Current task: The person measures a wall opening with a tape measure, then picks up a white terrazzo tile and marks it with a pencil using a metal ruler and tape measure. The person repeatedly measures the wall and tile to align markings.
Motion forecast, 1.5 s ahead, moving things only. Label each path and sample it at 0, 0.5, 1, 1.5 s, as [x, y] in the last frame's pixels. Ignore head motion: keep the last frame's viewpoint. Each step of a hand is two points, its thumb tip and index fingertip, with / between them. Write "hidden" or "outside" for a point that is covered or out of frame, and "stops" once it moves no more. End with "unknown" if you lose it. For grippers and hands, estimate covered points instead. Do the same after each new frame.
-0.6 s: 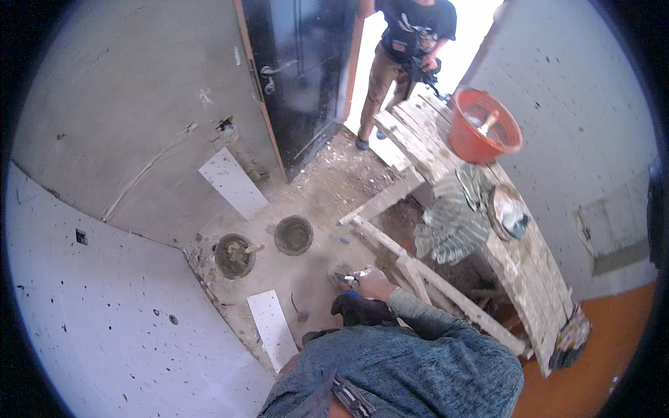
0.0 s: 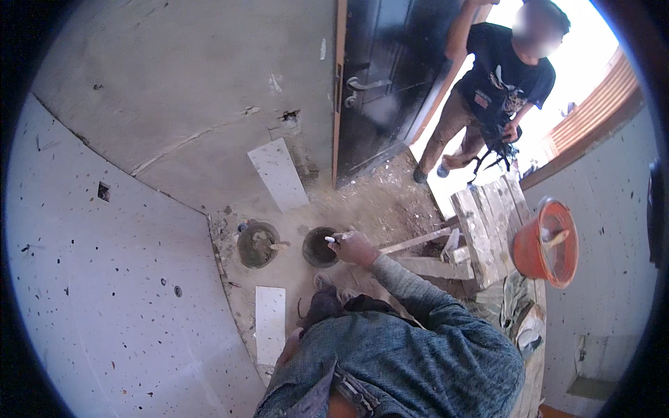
white marker pen: [334, 239] [306, 203] [322, 192] [333, 194]
left hand: [310, 333]/[307, 334] [297, 286]/[296, 287] [326, 205]/[328, 203] [341, 204]/[340, 205]
right hand: [331, 246]/[334, 241] [308, 209]/[312, 206] [332, 191]/[335, 191] [340, 188]/[337, 194]

